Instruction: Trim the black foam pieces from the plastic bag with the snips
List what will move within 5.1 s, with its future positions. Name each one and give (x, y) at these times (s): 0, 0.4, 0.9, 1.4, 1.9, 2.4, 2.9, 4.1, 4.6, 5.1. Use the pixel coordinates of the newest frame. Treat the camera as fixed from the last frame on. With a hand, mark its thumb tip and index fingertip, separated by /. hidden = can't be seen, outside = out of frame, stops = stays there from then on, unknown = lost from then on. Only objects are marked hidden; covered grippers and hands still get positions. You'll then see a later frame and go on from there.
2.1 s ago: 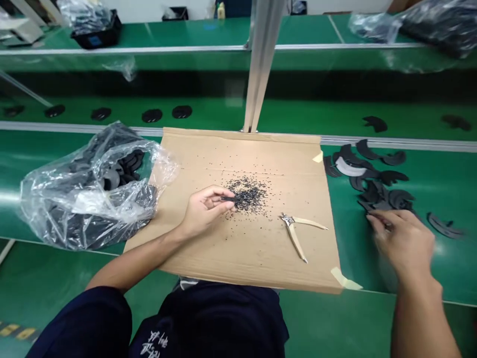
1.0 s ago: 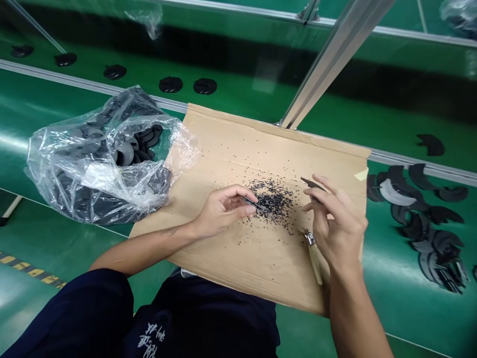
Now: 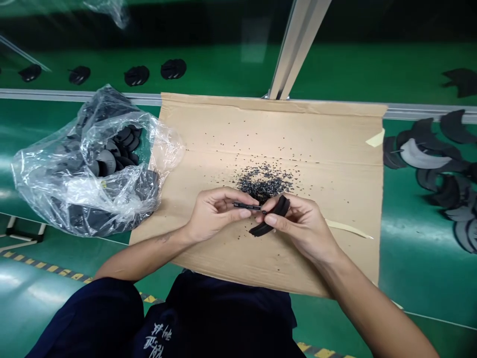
cream-handled snips: (343, 228) (343, 228) (343, 228) (343, 228) (343, 228) (343, 228) (343, 228) (343, 228) (332, 243) (426, 292)
thin black plastic rod: (246, 206) (252, 211) (246, 200) (251, 207) hidden hidden hidden (225, 207) (275, 243) (331, 269)
large black crescent piece: (271, 218) (277, 212) (279, 209) (269, 211) (264, 221) (260, 223) (262, 223) (239, 209) (257, 246) (278, 233)
left hand: (255, 212)/(251, 202) (257, 220)/(255, 208) (250, 204)/(259, 197) (250, 209)/(255, 212) (255, 225)/(244, 225) (253, 226)/(247, 223) (249, 224)/(244, 226) (236, 210)/(236, 206) (268, 238)/(278, 222) (394, 213)/(379, 210)
right hand: (264, 215)/(265, 209) (260, 215)/(264, 206) (269, 206)/(268, 204) (256, 219)/(260, 206) (254, 221)/(257, 227) (251, 223)/(269, 231) (249, 229)/(259, 233) (273, 233)/(271, 226) (319, 263)/(349, 230) (443, 317)/(402, 271)

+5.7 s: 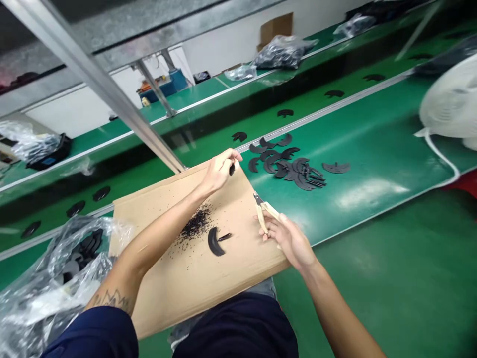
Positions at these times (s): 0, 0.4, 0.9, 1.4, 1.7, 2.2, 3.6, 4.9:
cream-handled snips: (262, 209) (187, 215) (232, 224) (234, 227) stops
thin black plastic rod: (225, 237) (219, 235) (212, 233) (220, 235) (205, 233) (210, 231) (219, 232) (220, 230)
large black crescent piece: (214, 242) (214, 242) (216, 240) (223, 241) (211, 236) (214, 238) (220, 238) (220, 238)
small black crescent piece: (232, 168) (167, 237) hidden hidden hidden (195, 242) hidden hidden
left hand: (230, 158)/(241, 162) (176, 211)/(184, 218) (201, 239)/(210, 234) (215, 249)/(218, 243) (196, 226)/(200, 224) (199, 235)/(200, 230) (211, 245)/(224, 236) (215, 240)/(219, 235)
right hand: (276, 211)/(256, 210) (194, 252)/(191, 199) (219, 191)/(225, 203) (222, 200)/(229, 211) (219, 203)/(226, 211) (218, 204)/(227, 211) (228, 199)/(235, 210) (224, 207)/(232, 213)

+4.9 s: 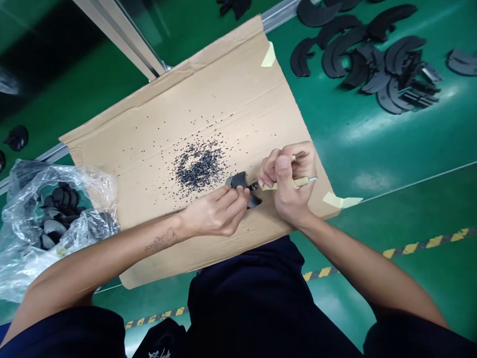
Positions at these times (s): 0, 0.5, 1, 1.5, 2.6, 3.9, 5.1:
cream-handled snips: (273, 186) (285, 183) (286, 190) (313, 162) stops
thin black plastic rod: (251, 186) (255, 187) (254, 185) (178, 165) hidden hidden (170, 186)
large black crescent piece: (243, 188) (245, 188) (243, 186) (165, 180) (176, 203) (161, 184) (180, 197)
small black crescent piece: hidden hidden hidden hidden (179, 188) (156, 180) (185, 167)
left hand: (246, 201)/(250, 193) (245, 200)/(251, 194) (247, 200)/(252, 193) (174, 198)/(181, 186) (173, 204)/(174, 190) (151, 188)/(148, 176) (151, 192)/(172, 202)
right hand: (280, 158)/(284, 165) (321, 130)/(320, 148) (262, 192)/(272, 137) (173, 195)/(178, 161) (160, 181)/(178, 184) (176, 188)/(147, 169) (191, 181)/(178, 193)

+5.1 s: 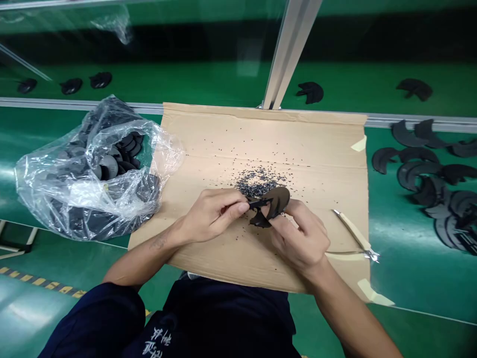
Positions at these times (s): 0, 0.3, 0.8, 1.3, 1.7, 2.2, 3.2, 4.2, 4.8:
thin black plastic rod: (255, 205) (253, 209) hidden hidden hidden (255, 178) (257, 179) hidden hidden
large black crescent piece: (260, 219) (261, 223) (257, 216) (253, 217) (255, 217) (261, 198) (262, 200) (261, 204) (255, 210)
small black crescent piece: (277, 198) (275, 201) (268, 201) (267, 201) (267, 198) (264, 185) (266, 190) hidden hidden
left hand: (249, 205)/(243, 216) (249, 207)/(237, 229) (250, 207)/(238, 225) (248, 197)/(257, 202) (249, 196)/(256, 201) (201, 174)/(202, 173) (145, 146)/(130, 144) (244, 201)/(259, 188) (244, 196)/(239, 186)
right hand: (271, 210)/(260, 215) (268, 211)/(257, 215) (259, 214)/(252, 216) (256, 208)/(272, 194) (255, 205)/(260, 202) (259, 198)/(261, 190) (265, 201)/(265, 185) (256, 206)/(259, 199) (245, 213)/(253, 202)

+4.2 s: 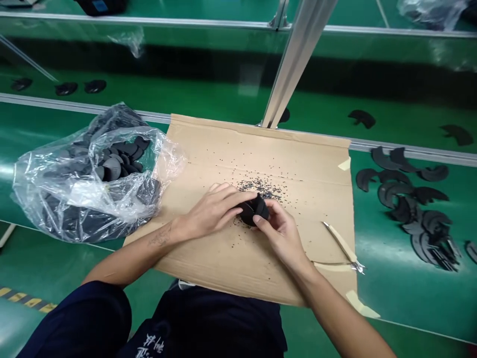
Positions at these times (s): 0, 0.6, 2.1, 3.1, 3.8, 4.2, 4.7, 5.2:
cream-handled snips: (347, 259) (347, 259) (347, 259) (347, 259) (311, 228) (332, 214) (265, 201) (264, 204)
large black crescent piece: (257, 211) (251, 216) (243, 238) (226, 208) (226, 202) (228, 204) (238, 199) (238, 203)
black rounded foam piece: (247, 209) (242, 205) (238, 241) (226, 189) (220, 195) (221, 199) (232, 195) (232, 200)
left hand: (242, 207)/(256, 196) (242, 203)/(237, 193) (245, 233)/(248, 230) (232, 185)/(234, 179) (234, 197)/(235, 185) (237, 202)/(243, 189) (239, 202)/(245, 193) (240, 205)/(248, 197)
right hand: (252, 212)/(255, 207) (243, 218)/(249, 209) (249, 231)/(244, 226) (304, 252)/(317, 262) (300, 236)/(318, 213) (328, 219)/(319, 206) (257, 214)/(256, 191) (260, 211)/(255, 199)

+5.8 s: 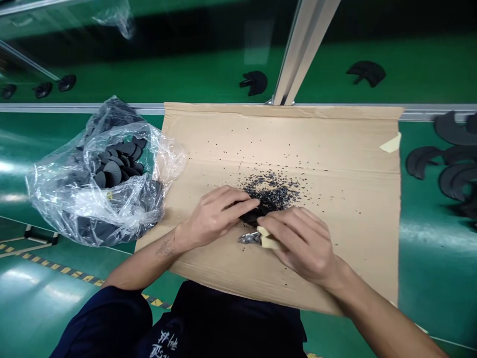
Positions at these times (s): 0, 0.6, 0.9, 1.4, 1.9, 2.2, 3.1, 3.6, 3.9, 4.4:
cream-handled snips: (264, 239) (283, 217) (280, 217) (287, 218) (349, 205) (353, 200) (350, 213) stops
large black crescent piece: (251, 216) (255, 223) (255, 224) (248, 220) (155, 72) (151, 76) (128, 80) stops
black rounded foam piece: (247, 212) (246, 217) (246, 218) (241, 216) (151, 69) (148, 75) (125, 77) stops
black crescent assembly with stem: (255, 82) (255, 82) (255, 82) (255, 82) (255, 82) (255, 82) (242, 209) (271, 199) (279, 195) (274, 210)
left hand: (242, 210)/(262, 203) (239, 208)/(262, 203) (240, 210)/(263, 204) (234, 218)/(250, 207) (160, 69)/(158, 63) (191, 60)/(188, 49) (202, 193)/(207, 193) unknown
right hand: (263, 230)/(254, 221) (277, 213)/(274, 200) (278, 213)/(273, 201) (284, 220)/(278, 208) (337, 203)/(338, 187) (341, 204)/(337, 189) (255, 220)/(230, 210) (265, 214)/(257, 196) (271, 205)/(265, 187) (268, 215)/(255, 197)

